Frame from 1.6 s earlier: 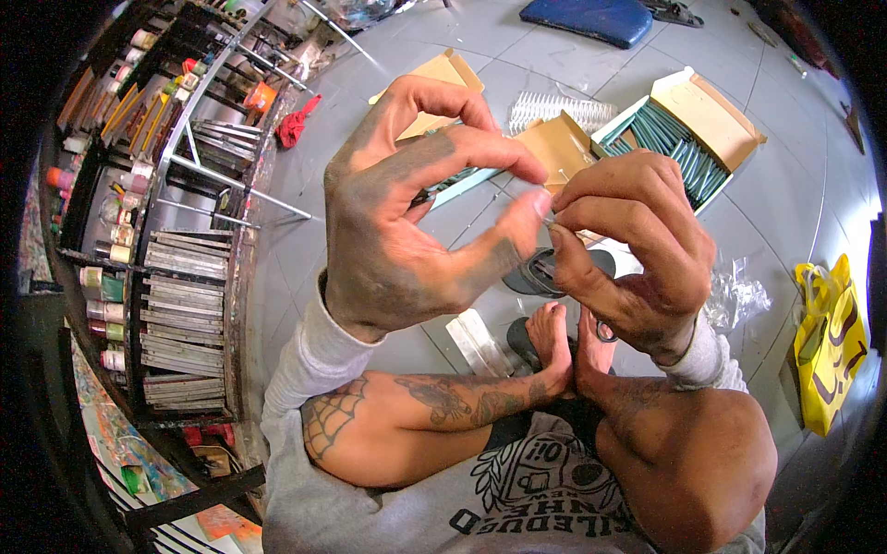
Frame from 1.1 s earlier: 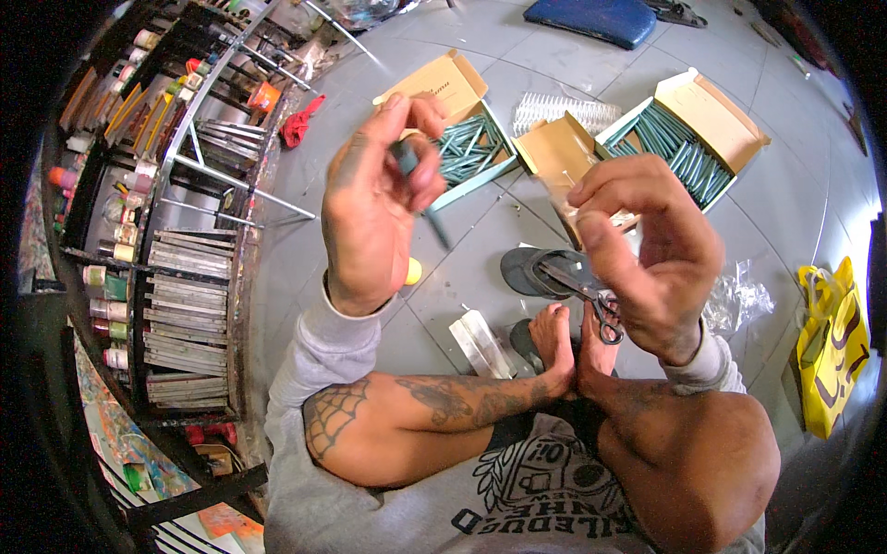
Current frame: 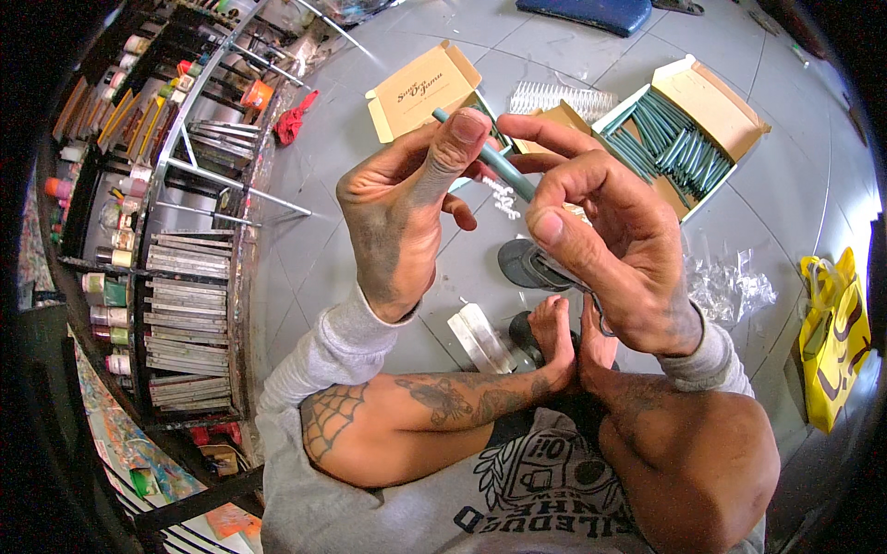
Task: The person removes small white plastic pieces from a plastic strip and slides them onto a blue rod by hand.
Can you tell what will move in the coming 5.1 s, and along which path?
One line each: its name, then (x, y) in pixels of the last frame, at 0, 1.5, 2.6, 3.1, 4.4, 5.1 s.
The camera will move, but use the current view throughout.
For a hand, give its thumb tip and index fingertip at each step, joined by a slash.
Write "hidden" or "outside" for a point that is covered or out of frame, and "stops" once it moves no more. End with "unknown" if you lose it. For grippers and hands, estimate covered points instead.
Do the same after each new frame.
teal pen: (510, 176) (516, 173) (519, 177) (521, 178) (528, 165) (523, 171)
clear transfer film with white lettering: (504, 199) (520, 186) (524, 188) (527, 190) (534, 173) (528, 175)
left hand: (463, 119)/(477, 130) (449, 152)/(482, 137) (479, 170)/(491, 138) (472, 171)/(488, 139) (501, 153)/(501, 121) (494, 160)/(494, 125)
right hand: (548, 224)/(543, 207) (557, 208)/(550, 200) (556, 209)/(552, 206) (559, 209)/(560, 207) (563, 190)/(571, 195) (555, 188)/(569, 192)

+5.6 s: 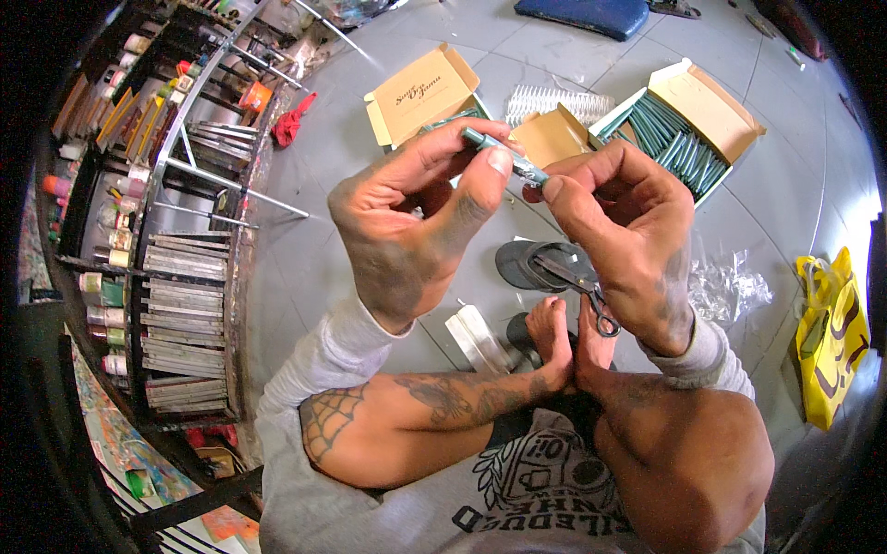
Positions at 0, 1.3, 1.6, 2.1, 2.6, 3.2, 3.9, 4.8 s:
teal pen: (521, 166) (522, 199) (529, 218) (525, 249) (518, 249) (512, 246) (526, 245) (513, 245)
clear transfer film with white lettering: (524, 168) (523, 195) (528, 216) (517, 245) (508, 247) (502, 247) (500, 242) (473, 257)
left hand: (510, 166)/(497, 128) (488, 207)/(512, 181) (503, 223)/(519, 193) (506, 254)/(515, 226) (494, 254)/(503, 226) (480, 244)/(487, 218) (486, 246)/(489, 221) (491, 250)/(486, 242)
right hand: (554, 185)/(563, 191) (545, 211)/(557, 214) (550, 224)/(554, 226) (544, 250)/(548, 255) (544, 259)/(549, 266) (547, 260)/(553, 272) (548, 256)/(559, 259) (549, 251)/(558, 257)

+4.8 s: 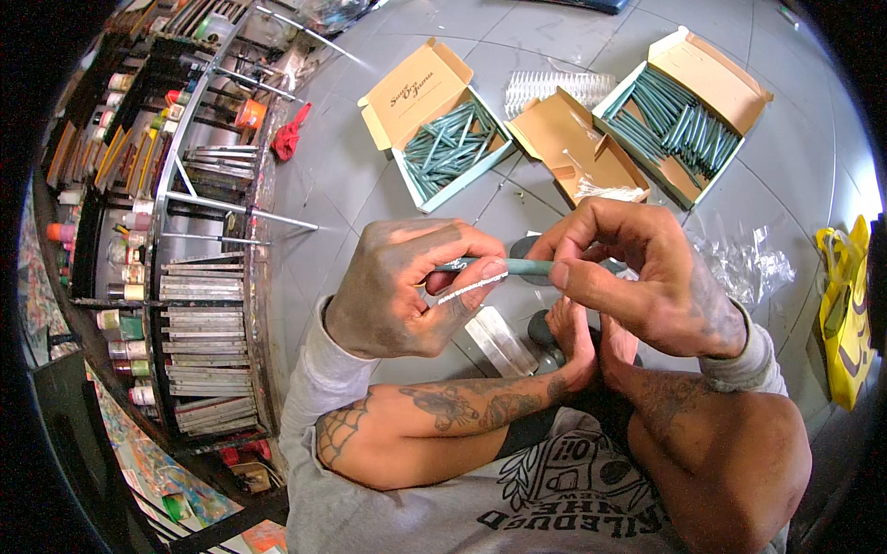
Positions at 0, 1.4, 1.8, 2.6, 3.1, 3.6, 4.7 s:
teal pen: (521, 266) (515, 280) (519, 282) (511, 284) (528, 283) (521, 277) (514, 274)
clear transfer film with white lettering: (478, 284) (489, 291) (479, 297) (495, 306) (490, 295) (476, 283) (484, 282)
left hand: (497, 274)/(492, 264) (488, 288)/(478, 270) (488, 287)/(481, 272) (505, 276)/(494, 276) (505, 283)/(494, 278) (492, 274)/(479, 273) (483, 268)/(468, 274)
right hand: (560, 272)/(571, 274) (581, 272)/(593, 272) (570, 278)/(584, 278) (533, 295)/(541, 277) (548, 297)/(557, 275) (574, 287)/(584, 278) (584, 281)/(598, 277)

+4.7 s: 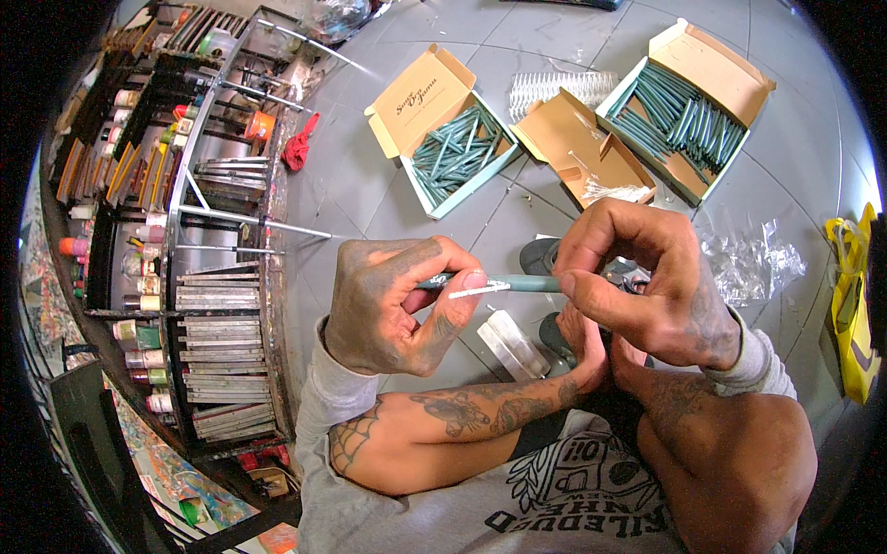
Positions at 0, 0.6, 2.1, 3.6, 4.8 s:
teal pen: (510, 283) (507, 282) (501, 280) (508, 279) (485, 267)
clear transfer film with white lettering: (481, 291) (486, 287) (493, 285) (480, 280) (499, 270)
left hand: (479, 277)/(466, 283) (473, 275)/(462, 279) (463, 275)/(453, 279) (482, 281)/(468, 278) (439, 263)/(431, 265)
right hand: (579, 287)/(594, 283) (585, 284)/(599, 280) (591, 281)/(607, 278) (523, 283)/(535, 241) (567, 257)/(568, 238)

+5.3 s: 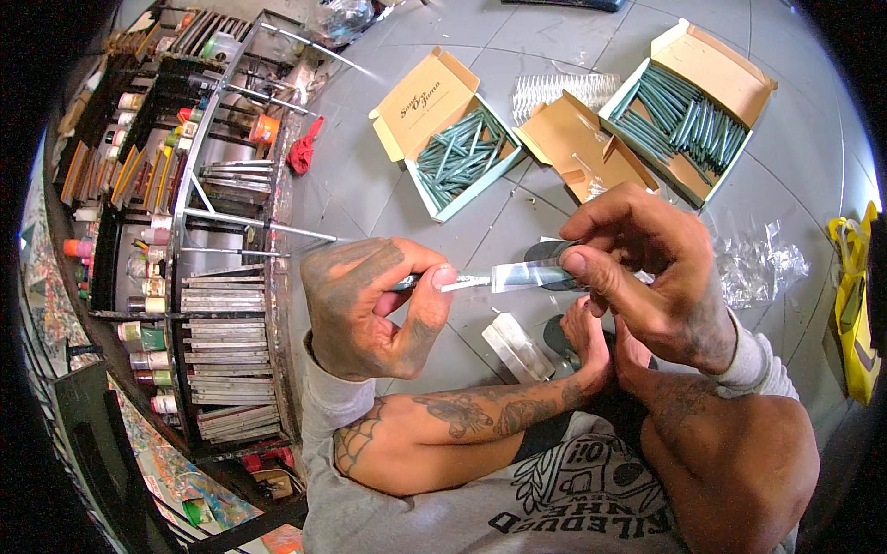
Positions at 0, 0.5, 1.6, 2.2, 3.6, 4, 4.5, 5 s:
teal pen: (485, 276) (487, 273) (492, 276) (498, 297) (490, 267) stops
clear transfer film with white lettering: (527, 276) (526, 271) (494, 280) (479, 304) (493, 269) (522, 263) (543, 264) (549, 263)
left hand: (442, 274)/(434, 275) (435, 268)/(429, 274) (452, 270)/(442, 278) (487, 300)/(472, 301) (453, 266)/(445, 272) (449, 258)/(440, 264) stops
right hand: (573, 265)/(582, 237) (583, 264)/(590, 225) (548, 277)/(554, 231) (524, 308)/(524, 280) (579, 282)/(601, 257) (588, 268)/(605, 254) (608, 258)/(624, 255) (608, 258)/(624, 253)

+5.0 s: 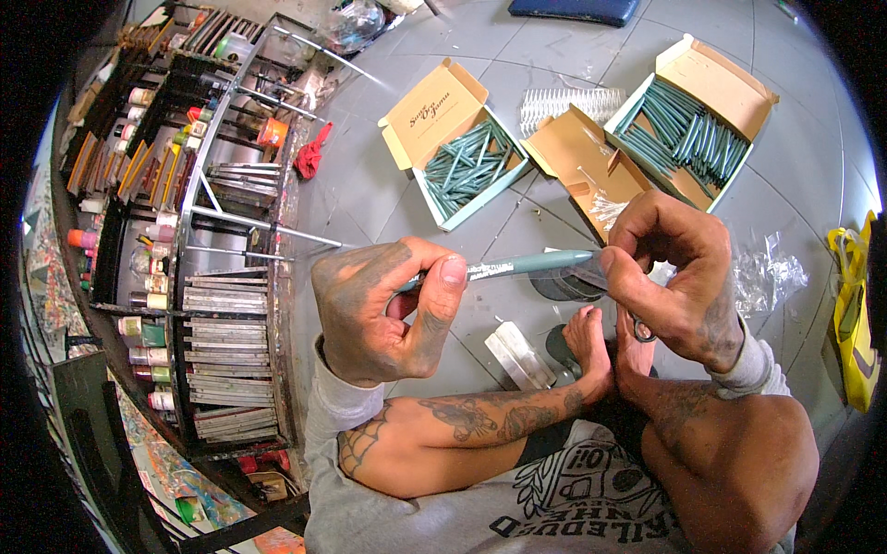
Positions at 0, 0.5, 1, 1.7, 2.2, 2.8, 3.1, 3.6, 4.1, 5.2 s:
teal pen: (496, 267) (495, 271) (494, 272) (491, 275) (490, 277) (490, 278) (490, 279) (500, 276) (510, 279) (509, 279)
clear transfer film with white lettering: (557, 267) (565, 266) (568, 267) (574, 266) (583, 261) (598, 256) (611, 251) hidden hidden hidden
left hand: (459, 260)/(450, 269) (457, 260)/(448, 272) (453, 264)/(445, 274) (451, 266)/(444, 275) (445, 269)/(436, 279) (445, 270)/(439, 279) (445, 270)/(438, 279) (452, 270)/(445, 282) (464, 272)/(452, 286) (474, 271)/(460, 282)
right hand: (612, 263)/(628, 259) (619, 261)/(634, 258) (622, 257)/(636, 255) (626, 255)/(640, 253) (632, 250)/(646, 250) (644, 238)/(658, 242) (648, 235)/(661, 239) (622, 268)/(612, 230) (590, 285)/(587, 260) (585, 285)/(588, 269)

